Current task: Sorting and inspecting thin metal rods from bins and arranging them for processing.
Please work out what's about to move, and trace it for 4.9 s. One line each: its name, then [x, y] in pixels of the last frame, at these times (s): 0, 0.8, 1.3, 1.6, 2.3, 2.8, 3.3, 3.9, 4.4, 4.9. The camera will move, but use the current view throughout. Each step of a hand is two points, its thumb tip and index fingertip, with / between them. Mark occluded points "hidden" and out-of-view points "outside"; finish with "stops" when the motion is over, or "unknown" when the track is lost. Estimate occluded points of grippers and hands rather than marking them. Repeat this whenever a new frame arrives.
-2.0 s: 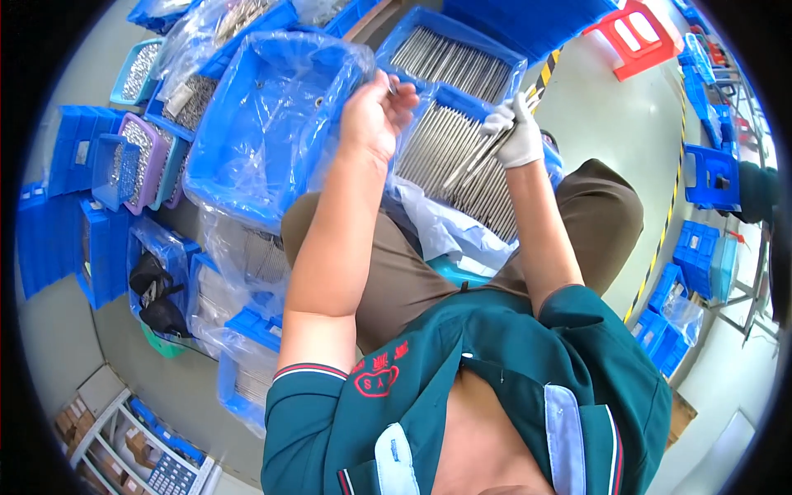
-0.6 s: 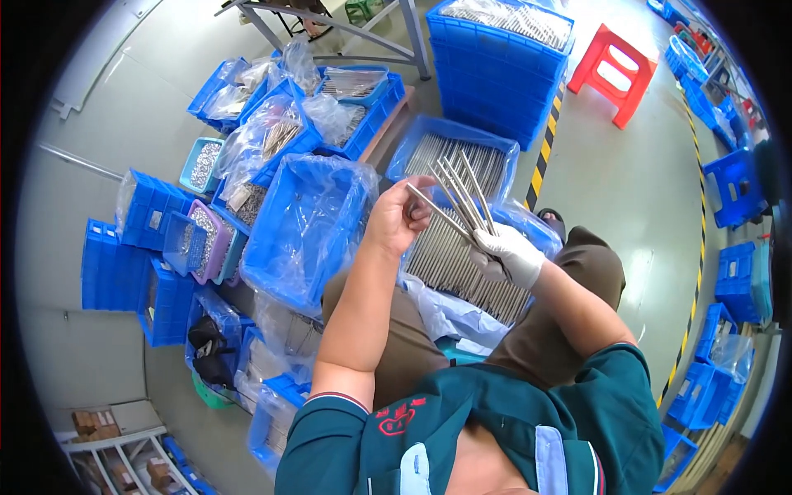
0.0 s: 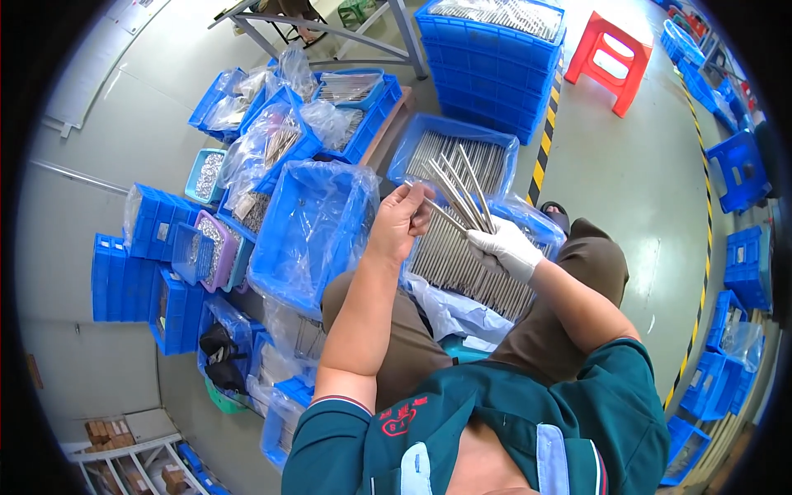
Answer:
bundle of thin metal rods: [463, 198] [462, 209] [446, 237] [472, 214] [516, 181] [491, 179] [456, 200] [463, 180] [463, 182] [462, 187]
round metal ring gauge: [413, 194] hidden hidden hidden hidden hidden hidden [397, 196] [405, 195] [381, 189]
left hand: [417, 184]/[429, 196] [355, 169]/[363, 178] [422, 174]/[432, 184] [369, 152]/[375, 160] [481, 237]/[481, 215] [453, 192]/[477, 189] [429, 193]/[435, 190] [385, 186]/[400, 187] [403, 197]/[409, 187] [371, 182]/[385, 184]
right hand: [469, 233]/[473, 237] [475, 242]/[469, 255] [474, 265]/[465, 283] [488, 256]/[488, 269] [497, 189]/[494, 197] [458, 198]/[463, 198] [459, 230]/[457, 235] [477, 218]/[486, 214] [483, 217]/[496, 214] [481, 221]/[493, 218]

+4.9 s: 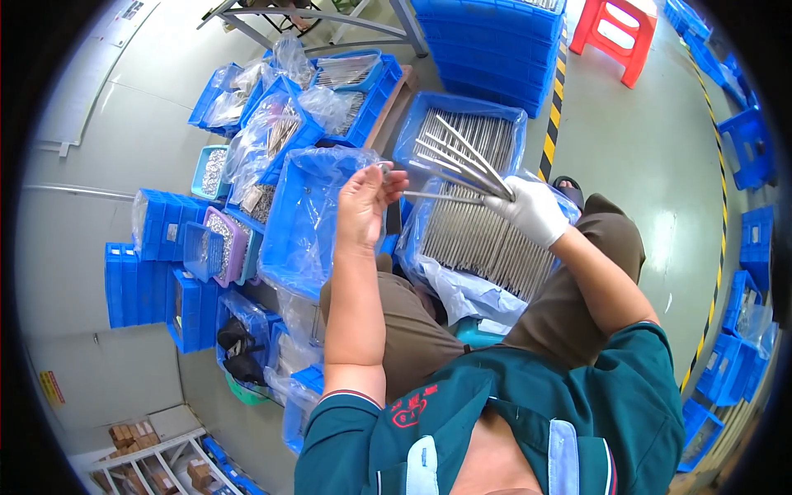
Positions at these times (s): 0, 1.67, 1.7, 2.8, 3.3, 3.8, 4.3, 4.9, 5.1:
bundle of thin metal rods: [468, 165] [461, 192] [461, 192] [459, 210] [457, 214] [460, 212] [453, 216] [453, 217] [449, 236]
round metal ring gauge: [382, 172] [402, 190] [403, 190] [388, 181] [401, 182] [380, 174] [403, 184] [387, 179] [390, 178]
left hand: [371, 166]/[386, 167] [400, 180]/[411, 181] [402, 181]/[412, 181] [380, 172]/[394, 177] [399, 181]/[409, 178] [376, 173]/[384, 167] [400, 183]/[409, 177] [392, 180]/[397, 175] [379, 173]/[392, 172]
right hand: [490, 200]/[503, 196] [488, 206]/[502, 204] [488, 206]/[502, 204] [483, 219]/[485, 227] [480, 230]/[488, 243] [482, 230]/[489, 244] [478, 233]/[485, 239] [477, 235]/[482, 238] [474, 248]/[482, 252]

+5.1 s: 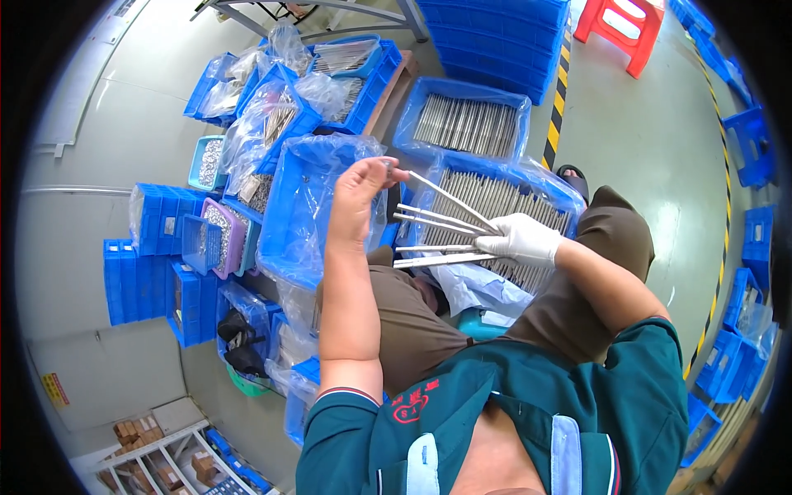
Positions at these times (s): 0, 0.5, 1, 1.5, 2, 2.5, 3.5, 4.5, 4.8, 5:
bundle of thin metal rods: [452, 228] [450, 237] [464, 193] [468, 143] [454, 129] [450, 137] hidden hidden hidden hidden
round metal ring gauge: [390, 168] [412, 184] [362, 170] [347, 171] [318, 174] [322, 168] [320, 169] [324, 166] [329, 180] [335, 181]
left hand: [379, 163]/[392, 162] [412, 183]/[420, 171] [351, 160]/[366, 163] [331, 166]/[353, 163] [299, 174]/[327, 170] [300, 169]/[332, 169] [302, 169]/[330, 169] [305, 166]/[338, 163] [307, 175]/[338, 168] [316, 181]/[340, 173]
right hand: [478, 241]/[485, 244] [475, 252]/[486, 258] [488, 220]/[488, 234] [470, 152]/[469, 156] [447, 132]/[447, 133] [447, 128]/[447, 131] [437, 143]/[436, 141] [447, 138]/[450, 137] [451, 116]/[452, 111] [485, 147]/[492, 143]

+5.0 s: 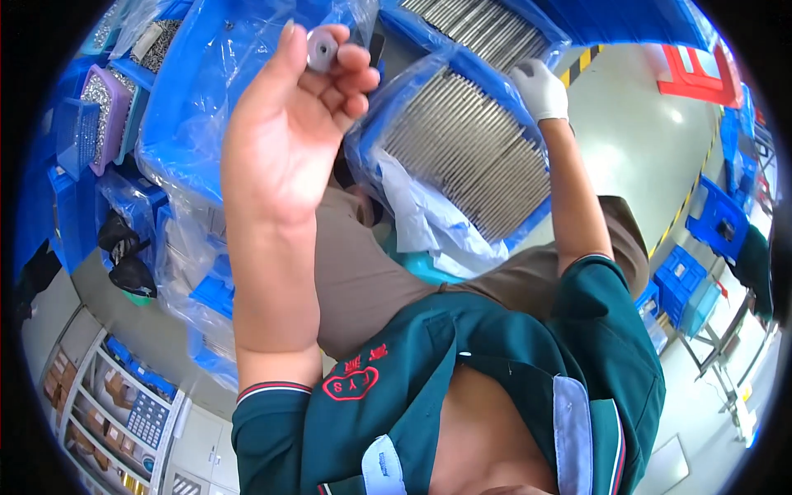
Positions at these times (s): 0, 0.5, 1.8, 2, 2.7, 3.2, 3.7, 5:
round metal ring gauge: [322, 51] [343, 42] hidden hidden hidden [505, 46] [455, 40] hidden
bundle of thin metal rods: hidden hidden [536, 135] [541, 139] [585, 129] [629, 59] [593, 131] [587, 125]
left hand: [276, 42]/[336, 36] [319, 23]/[346, 36] [370, 2]/[394, 21] outside/[404, 16] [439, 35]/[460, 59] [465, 26]/[520, 48] [431, 18]/[460, 36] outside/[414, 12]
right hand: [514, 67]/[519, 66] [510, 176]/[520, 181] [498, 141]/[494, 147] [509, 147]/[502, 151] [591, 111]/[574, 127] [523, 93]/[509, 123] [579, 206]/[547, 198] [562, 173]/[552, 183]

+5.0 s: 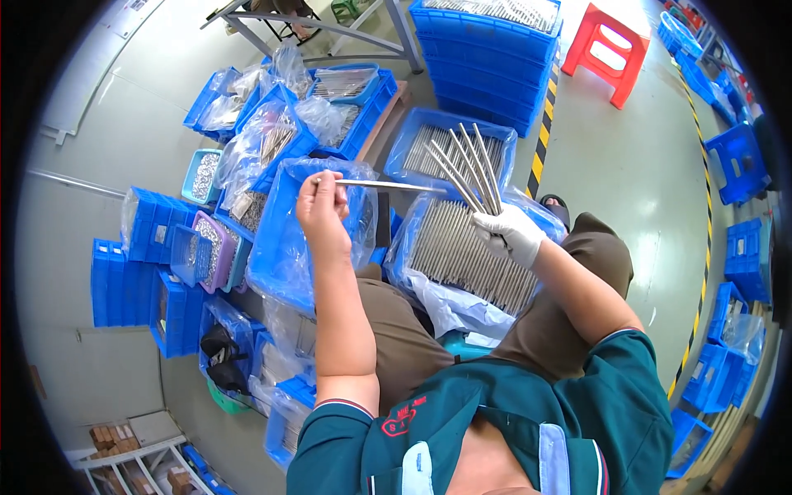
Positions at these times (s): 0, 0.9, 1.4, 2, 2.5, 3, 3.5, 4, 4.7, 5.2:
round metal ring gauge: hidden hidden [382, 205] hidden hidden hidden [398, 204] [400, 207] [402, 211] [406, 216]
bundle of thin metal rods: [473, 177] [479, 179] [459, 199] [462, 206] [497, 170] [490, 169] [467, 191] [463, 192] [465, 188] [460, 196]
left hand: [331, 174]/[343, 176] [489, 246]/[508, 230] [379, 175]/[397, 185] [330, 175]/[340, 188] [460, 214]/[467, 235] [486, 229]/[482, 248] [390, 196]/[403, 190] [387, 192]/[414, 192] [403, 208]/[407, 202] [409, 221]/[409, 210]
right hand: [477, 214]/[482, 226] [483, 212]/[478, 216] [475, 246]/[481, 255] [489, 240]/[499, 251] [480, 198]/[475, 200] [482, 201]/[481, 205] [487, 230]/[488, 224] [484, 224]/[489, 218] [487, 221]/[495, 215] [484, 228]/[493, 225]

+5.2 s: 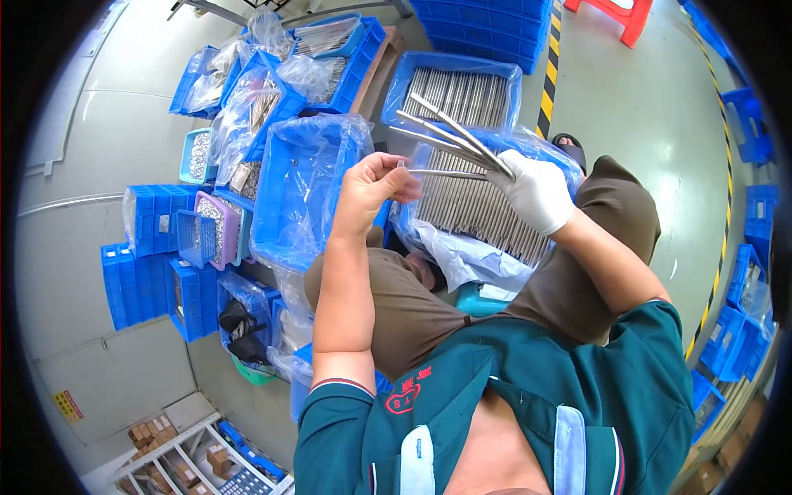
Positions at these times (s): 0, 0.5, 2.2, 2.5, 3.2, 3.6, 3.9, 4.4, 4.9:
round metal ring gauge: [402, 167] [406, 174] hidden hidden [364, 146] [383, 155] [385, 156] [408, 157] [393, 149]
bundle of thin metal rods: [462, 140] [464, 152] [467, 171] [472, 158] [444, 146] [463, 147] [463, 145] [467, 141] [461, 145]
single thin metal rod: [447, 173] [445, 186] [241, 149] hidden hidden hidden hidden hidden hidden
left hand: [405, 173]/[406, 160] [414, 185]/[414, 165] [238, 168]/[250, 171] [246, 131]/[258, 130] [348, 140]/[370, 134] [375, 144]/[387, 141] [379, 147]/[387, 141] [402, 155]/[409, 148] [390, 145]/[402, 141]
right hand: [491, 175]/[502, 170] [482, 190]/[486, 194] [485, 199]/[489, 201] [486, 186]/[489, 187] [474, 179]/[477, 174] [488, 185]/[491, 186] [488, 183]/[489, 179] [489, 177]/[493, 177] [488, 177]/[494, 180]

